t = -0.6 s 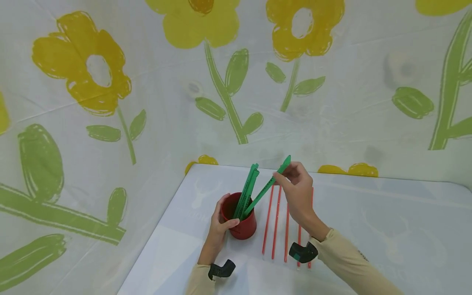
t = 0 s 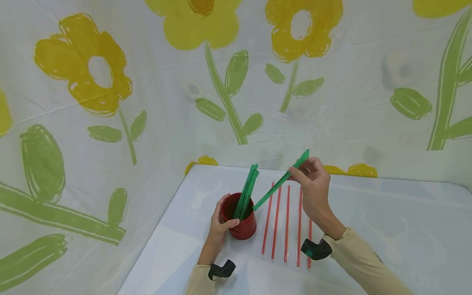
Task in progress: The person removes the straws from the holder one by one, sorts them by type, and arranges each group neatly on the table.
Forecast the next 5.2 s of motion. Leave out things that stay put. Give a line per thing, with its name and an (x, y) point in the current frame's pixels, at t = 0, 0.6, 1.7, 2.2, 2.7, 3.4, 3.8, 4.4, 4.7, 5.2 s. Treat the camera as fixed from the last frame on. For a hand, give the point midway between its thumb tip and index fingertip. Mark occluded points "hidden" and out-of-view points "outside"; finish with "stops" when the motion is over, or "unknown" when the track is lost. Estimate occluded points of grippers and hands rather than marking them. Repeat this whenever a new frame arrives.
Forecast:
green wrapped straw: (281, 180) hidden (344, 193) (336, 205) (335, 217) (330, 227) (326, 228) (326, 228) (330, 224) (330, 224)
right hand: (293, 166) (309, 168) (334, 176) (338, 184) (334, 191) (325, 203) (324, 204) (324, 203) (319, 199) (304, 193)

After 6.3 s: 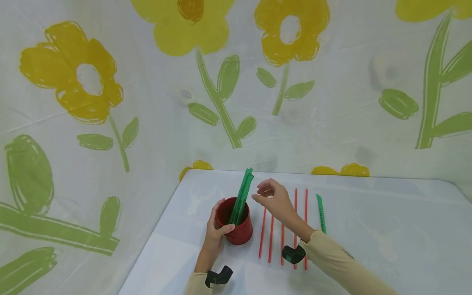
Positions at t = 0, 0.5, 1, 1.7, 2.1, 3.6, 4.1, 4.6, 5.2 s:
green wrapped straw: hidden (244, 201) (244, 201) (257, 188) (270, 182) (313, 189) (326, 193) (334, 202) (339, 216)
right hand: (254, 193) (246, 194) (244, 193) (265, 176) (277, 172) (320, 178) (334, 180) (341, 184) (340, 192)

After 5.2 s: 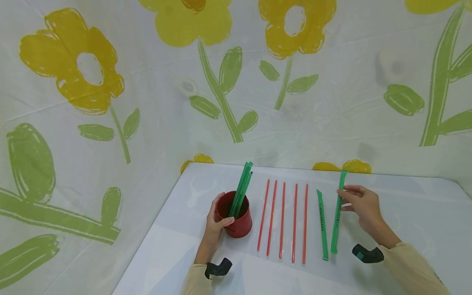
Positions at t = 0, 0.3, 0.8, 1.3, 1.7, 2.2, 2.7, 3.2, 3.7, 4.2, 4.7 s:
green wrapped straw: (339, 211) (336, 220) (331, 225) (335, 225) (329, 222) stops
green wrapped straw: hidden hidden hidden hidden hidden hidden hidden (243, 198) (243, 197) (244, 197) (253, 186)
right hand: (341, 189) (338, 196) (332, 205) (335, 205) (329, 198) (302, 186) (274, 181) (257, 182) (244, 186) (244, 186) (257, 172)

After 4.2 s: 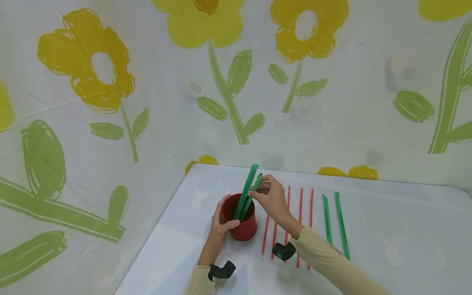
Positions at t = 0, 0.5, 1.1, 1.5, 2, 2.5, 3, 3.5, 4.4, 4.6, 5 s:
green wrapped straw: (250, 199) (261, 188) (285, 180) (307, 187) (327, 193) (339, 198) (353, 205) (360, 225) (362, 236) stops
right hand: (251, 189) (265, 174) (294, 165) (315, 169) (335, 172) (346, 176) (357, 181) (356, 196) (359, 213) (360, 212) (355, 208)

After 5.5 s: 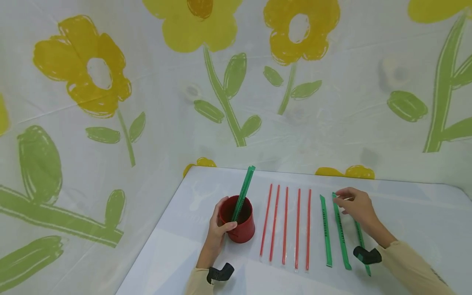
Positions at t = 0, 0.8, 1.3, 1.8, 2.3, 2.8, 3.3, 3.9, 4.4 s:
green wrapped straw: hidden hidden hidden hidden (243, 195) (242, 194) (248, 190) (256, 180) (274, 171)
right hand: (334, 197) (309, 188) (290, 186) (266, 182) (252, 179) (246, 184) (250, 178) (264, 165) (285, 156)

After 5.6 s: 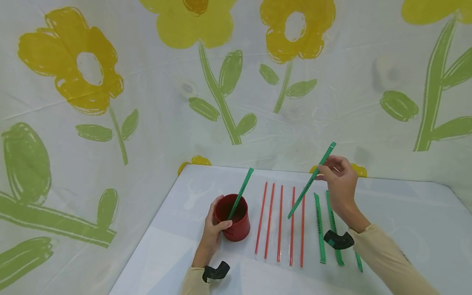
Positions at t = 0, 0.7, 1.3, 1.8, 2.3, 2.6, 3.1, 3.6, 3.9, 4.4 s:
green wrapped straw: (312, 180) (333, 189) (354, 200) (365, 213) (370, 224) (374, 231) (378, 232) (379, 235) (386, 250) (386, 250)
right hand: (322, 161) (343, 169) (361, 178) (368, 187) (369, 197) (369, 206) (370, 209) (367, 207) (353, 199) (331, 190)

